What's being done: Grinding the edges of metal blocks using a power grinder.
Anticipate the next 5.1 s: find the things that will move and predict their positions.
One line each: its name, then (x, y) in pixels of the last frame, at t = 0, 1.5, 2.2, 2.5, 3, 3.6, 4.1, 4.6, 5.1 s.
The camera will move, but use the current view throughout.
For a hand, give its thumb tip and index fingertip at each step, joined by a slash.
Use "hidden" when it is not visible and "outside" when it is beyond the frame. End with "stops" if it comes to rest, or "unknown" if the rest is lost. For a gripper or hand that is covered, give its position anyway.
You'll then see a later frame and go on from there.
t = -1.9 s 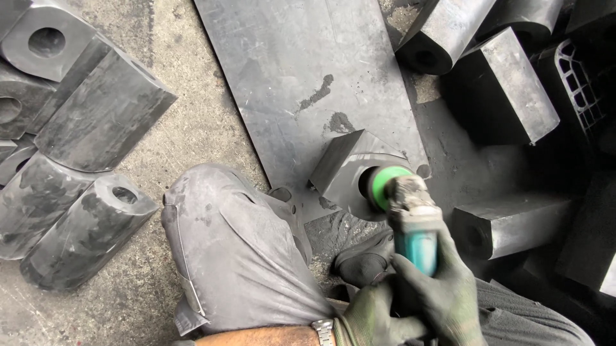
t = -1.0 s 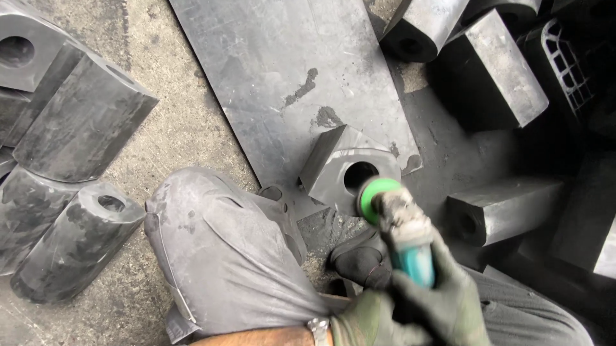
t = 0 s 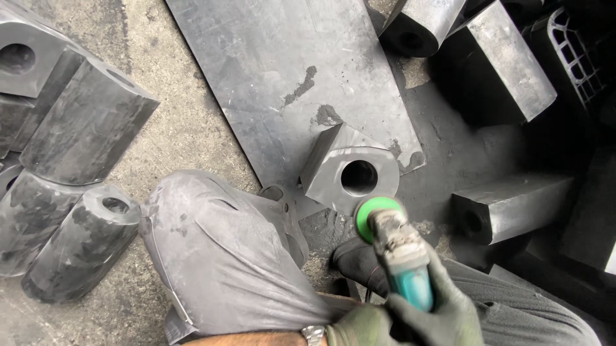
teal angle grinder with green disc: (401, 253) (423, 234) (393, 248) (360, 236) (361, 234) (384, 256) (389, 249) (393, 253) (367, 236)
left hand: (422, 339)/(405, 315) (428, 333)/(410, 290) (355, 144)/(314, 140) (351, 108)/(343, 109) (344, 127)/(343, 127) (346, 123)/(346, 124) (347, 124)/(344, 125) (345, 125)/(343, 126) (337, 128)/(337, 127)
right hand: (391, 299)/(420, 237) (401, 274)/(435, 230) (377, 279)/(391, 249) (343, 267)/(364, 231) (344, 267)/(371, 223) (364, 289)/(388, 252) (369, 281)/(396, 246) (370, 285)/(395, 250) (350, 269)/(369, 227)

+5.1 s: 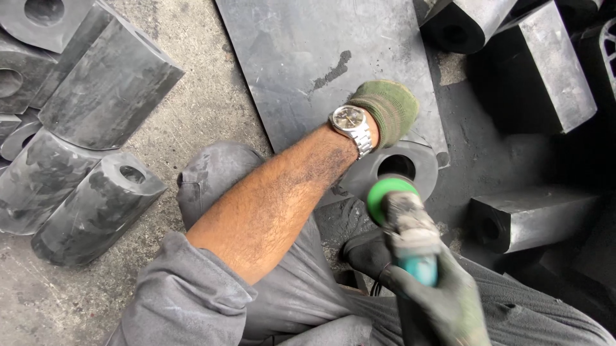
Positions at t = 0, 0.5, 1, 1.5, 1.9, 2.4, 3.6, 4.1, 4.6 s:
teal angle grinder with green disc: (413, 240) (409, 222) (463, 273) (457, 278) (430, 265) (398, 240) (402, 222) (402, 215) (406, 206)
dark D-shaped block with round hole: (390, 169) (389, 166) (395, 182) (407, 185) (404, 165) (400, 161) (395, 159) (394, 156) (392, 153)
left hand: (390, 122)/(388, 120) (396, 116)/(391, 116) (397, 162)/(394, 146) (392, 164)/(380, 156) (402, 147)/(369, 132) (395, 129)/(392, 121) (403, 109)/(403, 109) (406, 106)/(406, 104) (406, 106)/(405, 104)
right hand: (394, 272)/(414, 230) (390, 253)/(403, 228) (441, 298)/(463, 271) (437, 307)/(464, 270) (411, 296)/(445, 257) (380, 270)/(403, 232) (387, 252)/(402, 216) (390, 248)/(411, 211) (395, 247)/(414, 209)

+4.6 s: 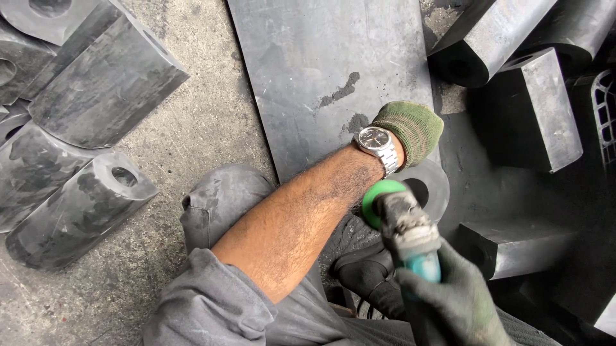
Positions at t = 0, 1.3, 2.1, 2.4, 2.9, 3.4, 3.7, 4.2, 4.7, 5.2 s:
teal angle grinder with green disc: (412, 239) (432, 218) (394, 269) (409, 238) (400, 256) (395, 264) (421, 275) (431, 284) (434, 293) (415, 235)
left hand: (419, 140)/(418, 137) (426, 93)/(425, 92) (429, 92)/(426, 91) (428, 87)/(422, 90) (435, 96)/(434, 91) (437, 95)/(432, 94) (436, 96)/(430, 96) (435, 95)/(428, 95) stops
right hand: (400, 281)/(418, 241) (419, 247)/(424, 230) (383, 299)/(408, 252) (391, 270)/(405, 242) (387, 287)/(410, 252) (382, 294)/(406, 250) (407, 308)/(429, 272) (426, 320)/(422, 304) (420, 324)/(443, 292) (395, 266)/(411, 238)

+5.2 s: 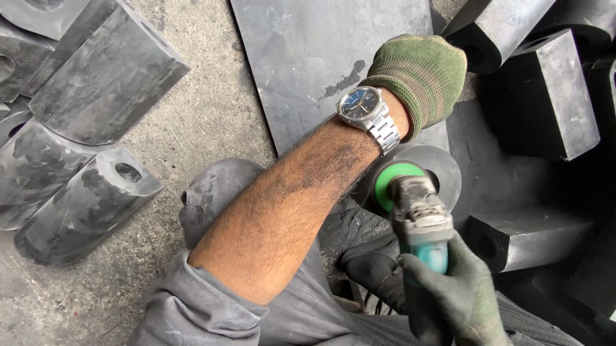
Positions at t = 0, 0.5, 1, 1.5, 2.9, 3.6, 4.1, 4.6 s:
teal angle grinder with green disc: (422, 229) (426, 237) (419, 237) (435, 216) (488, 291) (410, 257) (433, 252) (447, 254)
dark D-shaped block with round hole: (409, 181) (409, 181) (409, 181) (409, 181) (428, 224) (415, 206) stops
left hand: (438, 78)/(432, 77) (437, 78)/(431, 76) (439, 76)/(430, 75) (439, 76)/(431, 75) (406, 219)/(391, 210) (408, 325)/(393, 291) unknown
right hand: (400, 262)/(418, 232) (416, 265)/(433, 230) (417, 271)/(436, 226) (421, 261)/(429, 220) (487, 332)/(454, 291) (412, 293)/(404, 264) (424, 289)/(419, 259) (438, 285)/(428, 260)

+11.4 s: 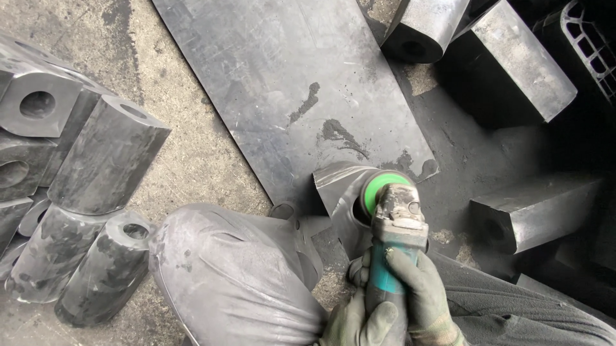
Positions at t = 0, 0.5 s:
teal angle grinder with green disc: (398, 236) (418, 249)
left hand: (386, 315)/(382, 278) (394, 321)/(373, 291)
right hand: (384, 254)/(364, 257) (414, 264)/(390, 257)

